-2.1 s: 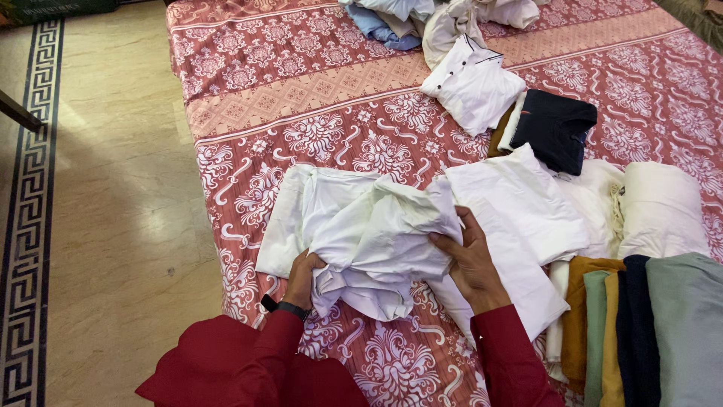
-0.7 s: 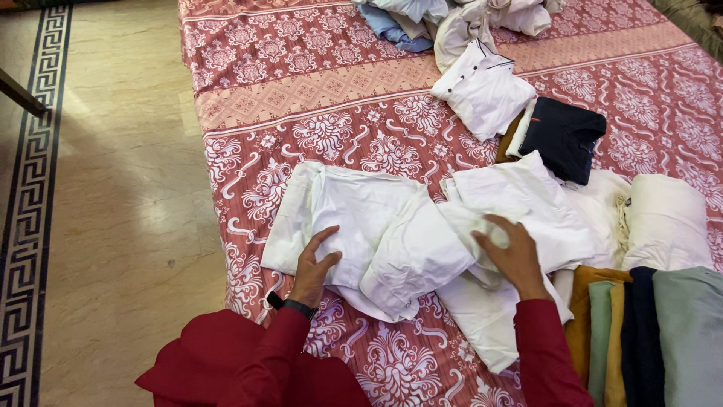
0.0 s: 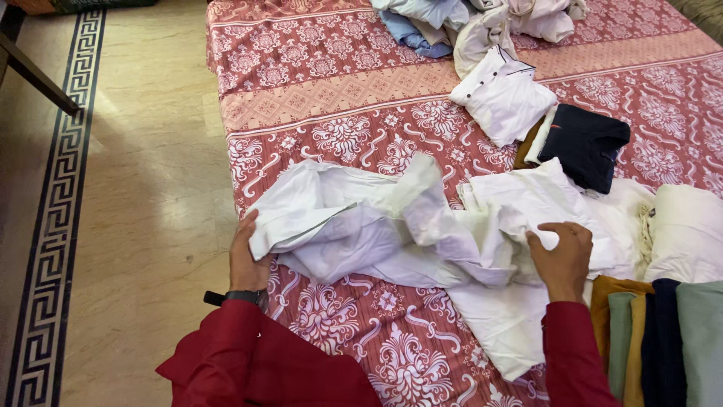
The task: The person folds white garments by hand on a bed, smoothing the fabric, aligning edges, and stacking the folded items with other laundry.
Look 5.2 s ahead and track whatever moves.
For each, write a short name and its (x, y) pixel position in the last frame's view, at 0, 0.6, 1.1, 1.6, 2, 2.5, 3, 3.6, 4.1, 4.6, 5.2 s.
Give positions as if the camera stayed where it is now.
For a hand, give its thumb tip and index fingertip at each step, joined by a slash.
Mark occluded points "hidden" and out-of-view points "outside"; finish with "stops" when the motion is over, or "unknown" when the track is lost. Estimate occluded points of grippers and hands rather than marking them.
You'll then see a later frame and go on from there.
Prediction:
white long-sleeved shirt: (384, 230) (382, 228) (382, 229) (383, 228) (392, 230) (386, 235) (375, 221) (392, 231) (399, 240) (400, 261) (400, 259)
left hand: (249, 227)/(255, 209) (258, 235)/(251, 216) (276, 248)/(262, 214) (256, 230)/(253, 229) (235, 234)/(239, 235) (259, 232)/(266, 243) (256, 207)/(260, 225) (269, 217)/(276, 214) (300, 262)/(298, 250) (284, 262)/(279, 252) (318, 276)/(310, 245)
right hand: (528, 236)/(539, 231) (490, 213)/(498, 205) (536, 221)/(559, 190) (453, 251)/(462, 233) (555, 220)/(568, 207) (371, 218)/(397, 192) (451, 171)/(446, 173) (492, 174)/(481, 172) (482, 285)/(482, 280) (469, 299)/(454, 283) (441, 258)/(447, 256)

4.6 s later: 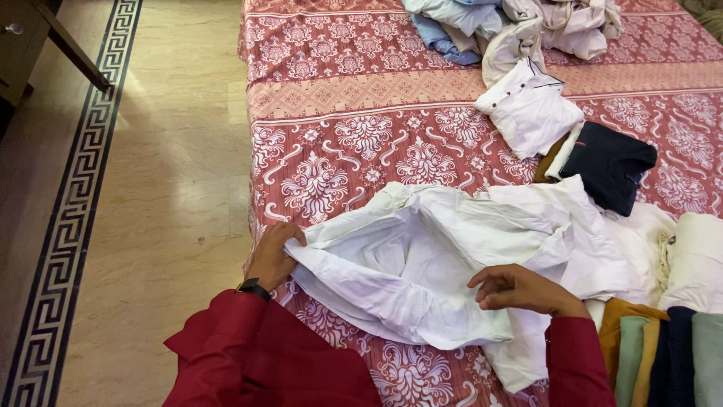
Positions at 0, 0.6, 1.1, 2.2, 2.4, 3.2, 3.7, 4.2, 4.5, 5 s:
white long-sleeved shirt: (418, 262) (418, 260) (410, 237) (405, 228) (439, 227) (412, 211) (388, 127) (379, 195) (367, 204) (347, 195)
left hand: (304, 251)/(300, 242) (337, 268)/(330, 238) (290, 212)/(302, 221) (320, 208)/(343, 207) (363, 239)/(357, 193) (256, 199)/(271, 164) (72, 126)/(51, 89) (254, 149)/(235, 119) (339, 186)/(325, 167) (358, 149)/(357, 169)
right hand: (484, 307)/(470, 290) (460, 263)/(465, 262) (517, 213)/(514, 203) (413, 254)/(429, 217) (348, 282)/(379, 226) (554, 167)/(544, 160) (705, 115)/(711, 96) (523, 122)/(541, 115) (431, 155)/(441, 156) (374, 216)/(389, 163)

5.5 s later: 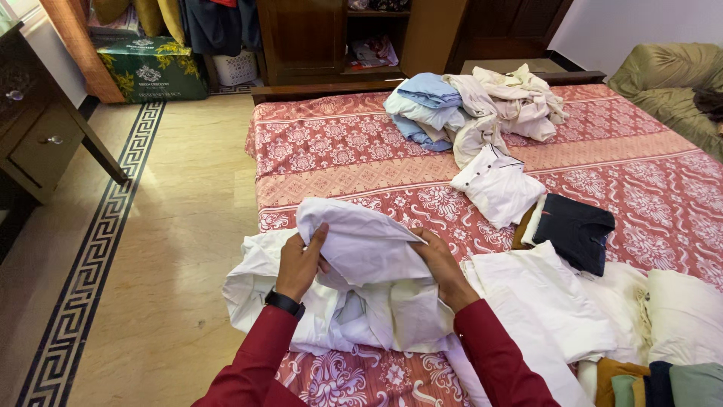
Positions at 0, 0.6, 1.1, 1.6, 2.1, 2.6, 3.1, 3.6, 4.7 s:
white long-sleeved shirt: (356, 271) (358, 262) (342, 232) (336, 269) (334, 271) (340, 271) (352, 271) (361, 329) (370, 308)
left hand: (327, 225)/(327, 249) (284, 214)/(285, 212) (220, 191)/(212, 186) (174, 211)/(171, 210) (165, 233)/(178, 236) (173, 233)/(187, 232) (168, 245)/(174, 237) (186, 268)/(213, 274) (192, 337)/(190, 329)
right hand: (410, 242)/(400, 235) (419, 256)/(422, 252) (469, 197)/(467, 178) (452, 219)/(444, 217) (456, 232)/(467, 217) (504, 208)/(487, 226) (537, 225)/(543, 207) (522, 325)/(530, 328) (614, 224)/(632, 224)

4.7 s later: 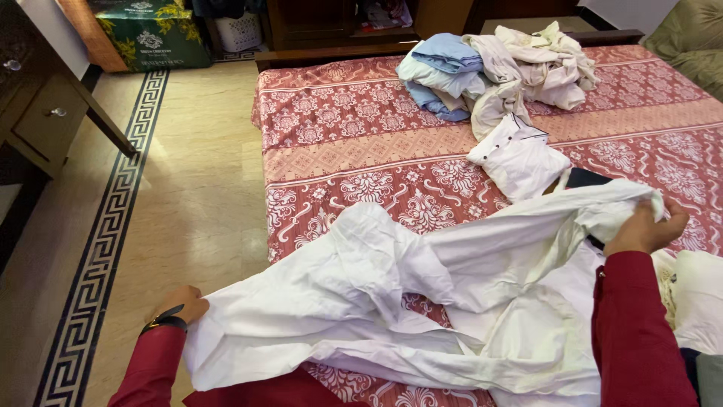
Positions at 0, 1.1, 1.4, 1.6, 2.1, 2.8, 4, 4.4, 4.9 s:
white long-sleeved shirt: (378, 283) (359, 268) (363, 274) (364, 283) (372, 290) (372, 302) (376, 294) (384, 292) (387, 291)
left hand: (201, 306)/(200, 299) (284, 216)/(273, 212) (296, 261)/(280, 254) (305, 269)/(292, 278) (343, 287)/(332, 279) (352, 252)/(363, 250) (299, 230)/(303, 222) (323, 243)/(323, 244) (336, 269)/(332, 255)
right hand: (645, 200)/(665, 200) (537, 181)/(532, 180) (506, 235)/(516, 229) (492, 286)/(509, 279) (415, 271)/(415, 237) (389, 257)/(388, 238) (433, 229)/(444, 222) (443, 216)/(446, 218) (456, 203)/(459, 209)

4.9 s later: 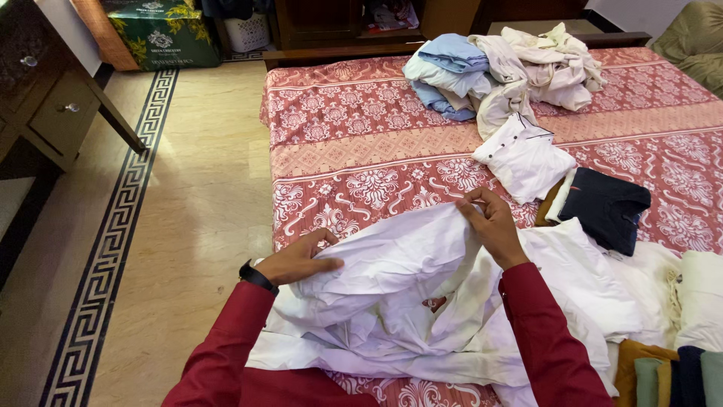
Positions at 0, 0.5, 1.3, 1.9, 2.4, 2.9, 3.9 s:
white long-sleeved shirt: (390, 288) (391, 288) (393, 288) (391, 288) (387, 284) (391, 283) (352, 266)
left hand: (339, 266)/(336, 252) (341, 269)/(337, 237) (339, 263)/(339, 260) (325, 244)/(307, 231) (309, 224)/(299, 222) (397, 241)/(376, 184) (181, 151)/(186, 159)
right hand: (459, 202)/(462, 208) (456, 211)/(461, 216) (464, 224)/(487, 226) (483, 250)/(488, 244) (493, 242)/(491, 236) (437, 196)/(439, 171) (470, 243)/(476, 246)

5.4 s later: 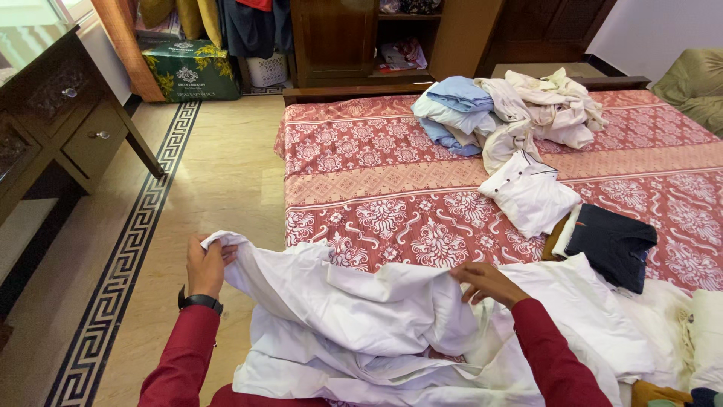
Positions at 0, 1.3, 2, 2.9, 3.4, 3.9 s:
white long-sleeved shirt: (367, 317) (383, 238) (417, 128) (349, 221) (342, 267) (338, 249)
left hand: (215, 240)/(213, 239) (288, 235)/(291, 221) (330, 127)/(311, 85) (132, 237)/(138, 232) (122, 258)/(138, 260) (103, 252)/(113, 245)
right hand: (456, 274)/(454, 278) (472, 259)/(472, 234) (507, 151)/(544, 122) (601, 277)/(595, 276) (543, 298)/(541, 297) (513, 303)/(512, 290)

